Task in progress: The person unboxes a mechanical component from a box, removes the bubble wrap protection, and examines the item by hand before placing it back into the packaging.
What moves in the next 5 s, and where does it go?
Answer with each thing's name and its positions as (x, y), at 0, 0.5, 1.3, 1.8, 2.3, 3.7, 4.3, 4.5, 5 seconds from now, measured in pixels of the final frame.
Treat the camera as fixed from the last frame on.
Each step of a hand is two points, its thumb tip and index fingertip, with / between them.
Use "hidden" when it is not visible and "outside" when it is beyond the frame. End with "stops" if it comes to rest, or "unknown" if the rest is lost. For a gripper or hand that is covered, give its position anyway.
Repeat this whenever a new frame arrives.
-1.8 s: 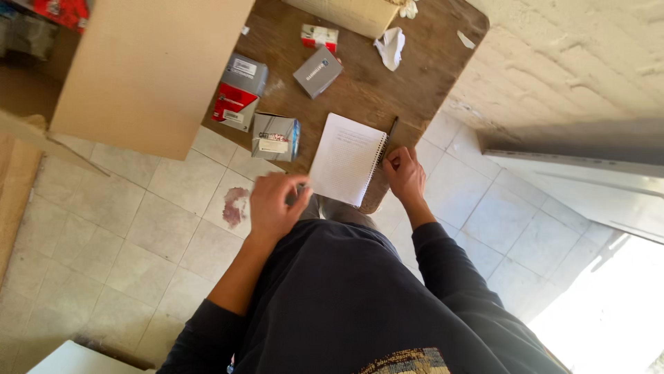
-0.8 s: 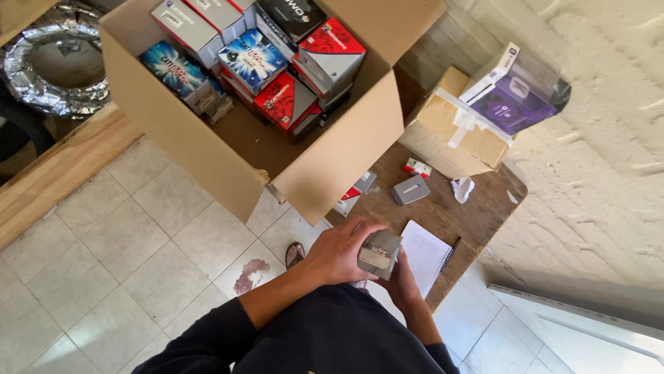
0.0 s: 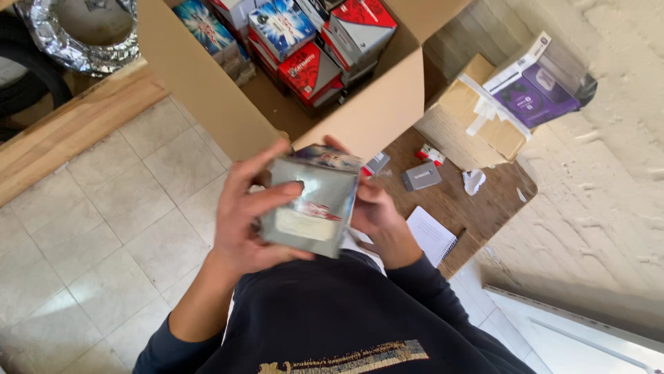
blue Catimoto starter motor box: (311, 203) (140, 97) (186, 79) (200, 130) (169, 125) outside outside outside (205, 4)
silver starter motor with black cable: hidden hidden hidden hidden (178, 142) hidden hidden hidden (207, 21)
clear bubble wrap bag: hidden hidden hidden hidden (178, 142) hidden hidden hidden (207, 21)
left hand: (313, 255)/(297, 187) (94, 74)/(127, 39) (142, 76)/(179, 28) (155, 129)/(190, 92) outside outside outside outside outside
right hand: (357, 191)/(325, 141) (174, 157)/(199, 97) (207, 117)/(227, 92) (210, 163)/(241, 135) (184, 162)/(199, 126) (188, 18)/(246, 34) outside outside (206, 55)/(230, 39)

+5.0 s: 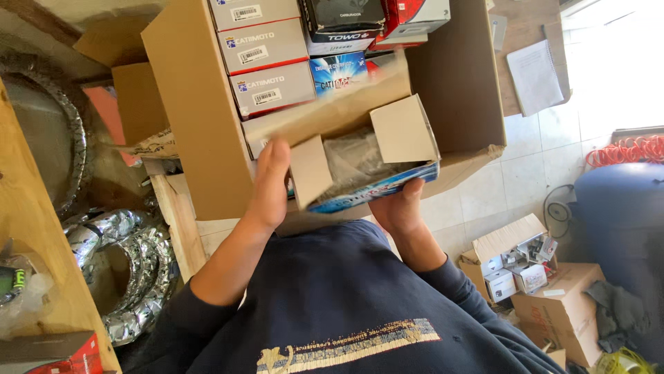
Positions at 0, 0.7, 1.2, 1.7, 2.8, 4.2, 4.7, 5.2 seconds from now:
blue Catimoto starter motor box: (358, 154) (475, 173) (539, 214) (557, 242) (640, 127) (519, 76) stops
silver starter motor with black cable: (358, 161) (457, 189) (526, 222) (545, 238) (625, 132) (528, 87) (578, 66) (618, 39)
clear bubble wrap bag: (358, 161) (457, 189) (526, 222) (545, 238) (625, 132) (528, 87) (576, 69) (620, 42)
left hand: (278, 151)/(296, 146) (510, 267)/(485, 236) (517, 253)/(560, 215) (534, 290)/(606, 191) (662, 146)/(645, 106) (512, 73)/(522, 64) (595, 40)/(575, 28) (618, 52)/(588, 35)
right hand: (426, 178)/(380, 147) (531, 182)/(470, 145) (568, 197)/(505, 169) (576, 202)/(517, 181) (648, 117)/(594, 123) (559, 64)/(546, 62) (562, 77)/(546, 66) outside/(635, 1)

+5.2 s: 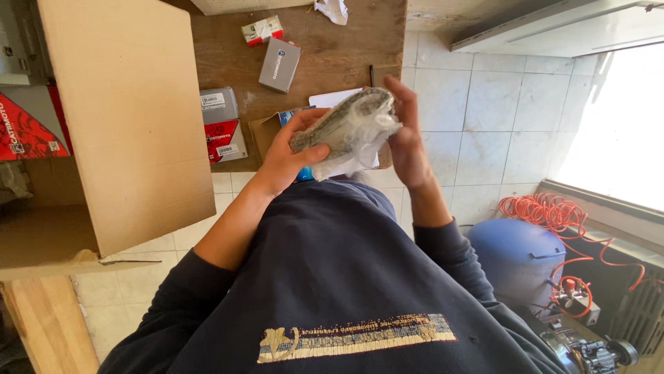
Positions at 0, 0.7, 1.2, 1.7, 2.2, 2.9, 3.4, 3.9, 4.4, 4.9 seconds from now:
silver starter motor with black cable: (345, 130) (350, 122) (343, 145) (320, 118) (333, 112) (312, 140) (317, 139) (308, 141) (294, 140) (286, 140)
clear bubble wrap bag: (348, 135) (355, 128) (362, 159) (365, 133) (352, 116) (330, 139) (339, 132) (335, 139) (317, 142) (312, 140)
left hand: (332, 150)/(328, 111) (330, 116)/(318, 95) (319, 133)/(342, 120) (281, 121)/(308, 108) (335, 150)/(311, 94) (288, 106)/(324, 101) (296, 115)/(292, 103) (290, 121)/(270, 116) (267, 120)/(266, 110) (257, 117)/(274, 101)
right hand: (411, 131)/(392, 81) (379, 131)/(377, 113) (393, 137)/(386, 115) (467, 106)/(390, 83) (337, 120)/(344, 102) (423, 113)/(442, 102) (383, 149)/(379, 138) (377, 159)/(385, 162) (328, 165)/(327, 157) (327, 146)/(324, 147)

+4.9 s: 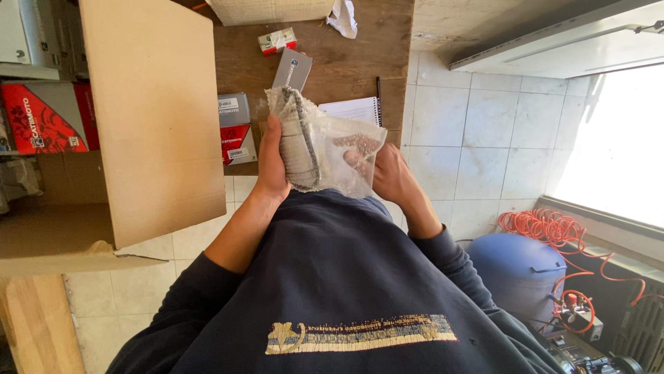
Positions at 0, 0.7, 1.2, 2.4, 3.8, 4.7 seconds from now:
silver starter motor with black cable: (300, 143) (346, 147) (354, 162) (345, 174) (397, 136) (381, 144)
clear bubble wrap bag: (326, 143) (363, 149) (376, 156) (364, 175) (405, 136) (384, 139)
left hand: (275, 119)/(289, 106) (320, 132)/(329, 107) (338, 128)/(328, 121) (330, 139)/(330, 147) (370, 146)/(363, 148) (339, 121)/(341, 120)
right hand: (342, 148)/(338, 149) (335, 161)/(353, 119) (368, 143)/(374, 129) (348, 186)/(354, 155) (394, 106)/(385, 106) (372, 137)/(360, 124)

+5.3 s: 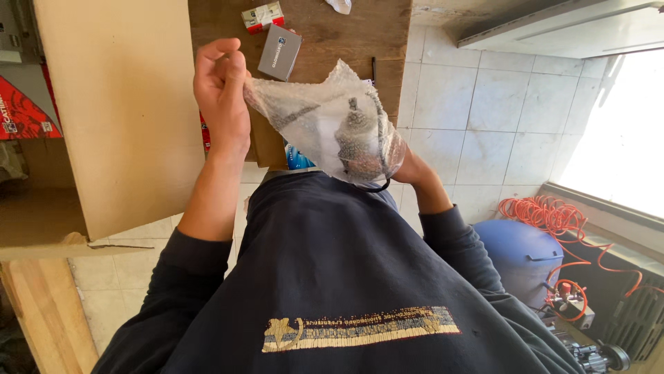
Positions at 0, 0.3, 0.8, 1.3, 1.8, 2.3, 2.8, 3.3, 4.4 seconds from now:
silver starter motor with black cable: (361, 143) (378, 146) (412, 128) (388, 129) (380, 110) (330, 121) (317, 139) (348, 146) (311, 132)
clear bubble wrap bag: (327, 123) (278, 95) (253, 106) stops
small black shaft cap: hidden hidden (422, 75) (377, 72) (429, 89) (363, 125) (437, 110) (388, 157) (377, 113)
left hand: (236, 53)/(237, 49) (169, 55)/(161, 48) (295, 105)/(290, 99) (365, 97)/(370, 96) (349, 126)/(336, 85) (303, 109)/(326, 91) (300, 117)/(323, 105) (320, 117)/(342, 110) (288, 117)/(307, 114)
right hand: (357, 164)/(349, 134) (368, 174)/(368, 132) (414, 128)/(394, 112) (414, 101)/(351, 124) (357, 122)/(378, 83) (342, 135)/(359, 115) (432, 115)/(434, 106) (375, 166)/(380, 147) (393, 102)/(383, 103)

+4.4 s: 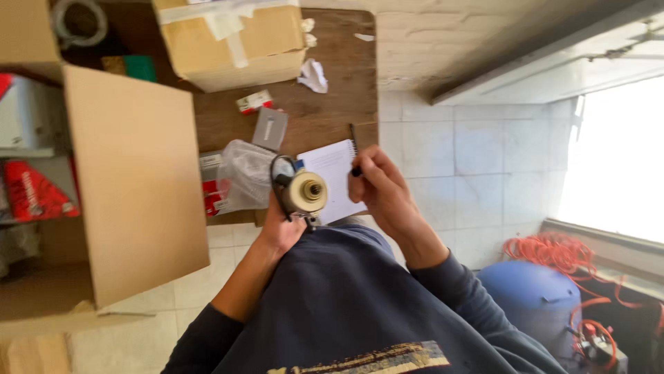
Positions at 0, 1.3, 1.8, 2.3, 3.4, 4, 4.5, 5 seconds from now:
silver starter motor with black cable: (304, 192) (344, 185) (369, 187) (377, 196) (347, 204) (340, 219) (365, 206) (354, 214)
small black shaft cap: (356, 171) (368, 177) (388, 178) (412, 186) (365, 158) (348, 173) (380, 156) (366, 166)
left hand: (283, 181)/(299, 177) (317, 177)/(331, 173) (336, 178)/(360, 174) (340, 184)/(359, 178) (289, 177)/(314, 177) (306, 157)/(308, 151) (322, 192)/(320, 160) (342, 185)/(333, 170)
right hand: (367, 161)/(359, 163) (364, 200)/(377, 171) (370, 215)/(391, 170) (367, 225)/(370, 172) (374, 179)/(341, 180) (339, 227)/(329, 196) (372, 205)/(340, 183) (367, 223)/(332, 193)

